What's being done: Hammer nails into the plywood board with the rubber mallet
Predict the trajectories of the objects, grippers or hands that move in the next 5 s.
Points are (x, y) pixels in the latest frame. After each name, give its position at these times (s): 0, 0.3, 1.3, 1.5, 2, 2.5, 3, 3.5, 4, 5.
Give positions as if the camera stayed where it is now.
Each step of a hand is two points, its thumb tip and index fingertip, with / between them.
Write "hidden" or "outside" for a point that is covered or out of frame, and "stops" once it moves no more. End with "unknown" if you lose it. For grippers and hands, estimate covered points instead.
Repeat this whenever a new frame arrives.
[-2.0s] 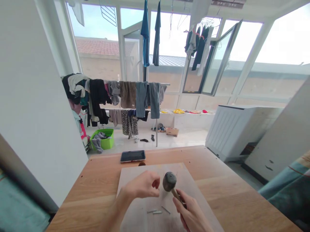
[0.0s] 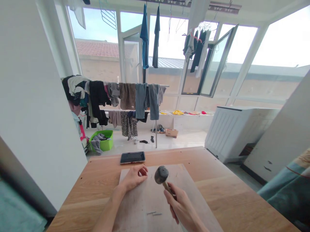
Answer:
rubber mallet: (166, 186) (156, 178) (169, 197) (169, 197) (168, 197) (168, 196) (155, 185) (145, 182) (163, 196) (165, 196)
steel nail: (151, 213) (151, 213) (152, 214) (152, 214) (139, 176) (143, 176) (142, 176) stops
steel nail: (157, 215) (157, 215) (157, 215) (157, 215) (157, 215) (157, 215) (157, 215) (157, 215) (157, 215) (132, 177)
left hand: (146, 178)/(148, 174) (146, 178)/(148, 173) (153, 213)/(153, 204) (151, 223)/(151, 216) (135, 180)/(139, 180) (142, 177)/(144, 176) (141, 178)/(142, 174) (138, 180)/(141, 176) (148, 204)/(148, 200) (130, 179)/(133, 181)
right hand: (163, 190)/(163, 191) (153, 182)/(153, 183) (166, 199)/(165, 200) (167, 200)/(164, 200) (167, 200)/(165, 200) (167, 199)/(166, 199) (154, 188)/(155, 190) (145, 184)/(145, 186) (163, 200)/(163, 203) (164, 198)/(162, 199)

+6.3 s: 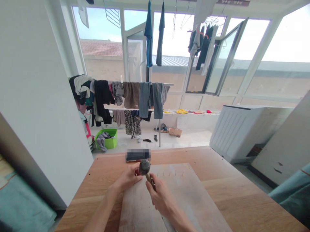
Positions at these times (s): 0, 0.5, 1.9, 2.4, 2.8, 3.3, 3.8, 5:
rubber mallet: (149, 179) (159, 183) (195, 206) stops
plywood board: (166, 198) (166, 198) (239, 204) (222, 206) (205, 204) (182, 201) stops
steel nail: (152, 175) (152, 175) (152, 175) (152, 175) (152, 175) (152, 175) (152, 175) (162, 177)
steel nail: (142, 177) (232, 174) (232, 174) (232, 174) (232, 174) (176, 182) (181, 181) hidden
steel nail: (163, 174) (163, 174) (163, 174) (163, 174) (163, 174) (163, 174) (163, 174) (175, 176)
steel nail: (175, 173) (175, 173) (175, 173) (175, 173) (175, 173) (175, 173) (187, 175) hidden
steel nail: (182, 173) (182, 173) (182, 173) (182, 173) (182, 173) (192, 172) hidden hidden
left hand: (141, 178)/(143, 175) (142, 180)/(145, 169) (211, 226)/(203, 201) (185, 216)/(188, 207) unknown
right hand: (145, 182)/(144, 182) (156, 184)/(154, 185) unknown

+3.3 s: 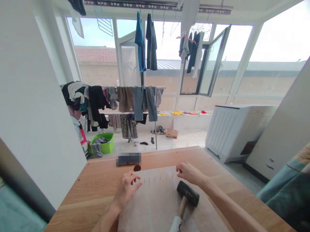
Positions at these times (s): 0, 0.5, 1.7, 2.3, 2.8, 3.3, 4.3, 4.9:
rubber mallet: (183, 206) (183, 206) (183, 206) (183, 206) (183, 206) (183, 206) (183, 206) (175, 207)
plywood board: (164, 201) (164, 201) (164, 201) (164, 201) (164, 201) (162, 209) (147, 216) (154, 210)
left hand: (141, 181)/(141, 180) (141, 179)/(142, 182) (151, 179)/(152, 182) (158, 176)/(159, 180) (138, 195)/(139, 187) unknown
right hand: (175, 173)/(175, 170) (170, 175)/(170, 171) (158, 177)/(159, 176) (166, 175)/(164, 179) (180, 179)/(175, 177) (209, 214)/(202, 203) (198, 223)/(192, 211) (165, 220)/(168, 229)

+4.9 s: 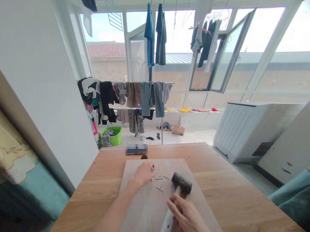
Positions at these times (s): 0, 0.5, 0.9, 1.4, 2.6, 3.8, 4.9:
rubber mallet: (178, 193) (195, 186) (190, 187) (190, 187) (190, 188) (193, 189) (191, 171)
left hand: (151, 172)/(153, 170) (152, 175)/(156, 171) (159, 184)/(163, 180) (164, 179)/(168, 182) (161, 195)/(166, 196) (176, 167)/(180, 167) (177, 167)/(178, 165)
right hand: (169, 200)/(171, 208) (197, 206)/(193, 202) (194, 207)/(188, 202) (194, 206)/(188, 201) (194, 207)/(188, 200) (196, 206)/(194, 188) (192, 179)/(189, 163)

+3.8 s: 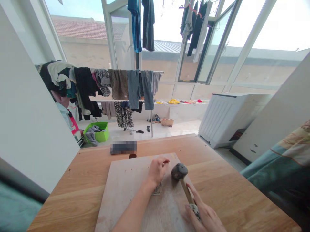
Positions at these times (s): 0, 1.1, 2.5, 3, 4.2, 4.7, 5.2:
rubber mallet: (185, 185) (183, 168) (179, 170) (179, 169) (184, 177) stops
left hand: (167, 164)/(171, 163) (168, 163)/(169, 161) (167, 164)/(171, 159) (167, 164)/(171, 161) (152, 185)/(152, 172) (154, 172)/(152, 170) (158, 170)/(163, 168)
right hand: (189, 203)/(186, 184) (184, 177)/(181, 160) (182, 181)/(177, 161) (182, 181)/(177, 162) (187, 188)/(184, 171) stops

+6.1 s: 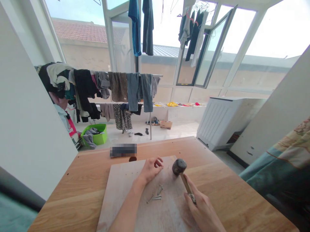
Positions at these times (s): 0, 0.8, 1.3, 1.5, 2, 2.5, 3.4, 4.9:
rubber mallet: (185, 180) (176, 177) (171, 174) (175, 175) (185, 184) (185, 184) (185, 184) (164, 174)
left hand: (162, 168)/(163, 164) (162, 168)/(163, 162) (159, 168)/(163, 162) (161, 168)/(163, 163) (162, 169)/(162, 162) (158, 190)/(157, 186) (154, 165)/(154, 162) (153, 169)/(156, 164)

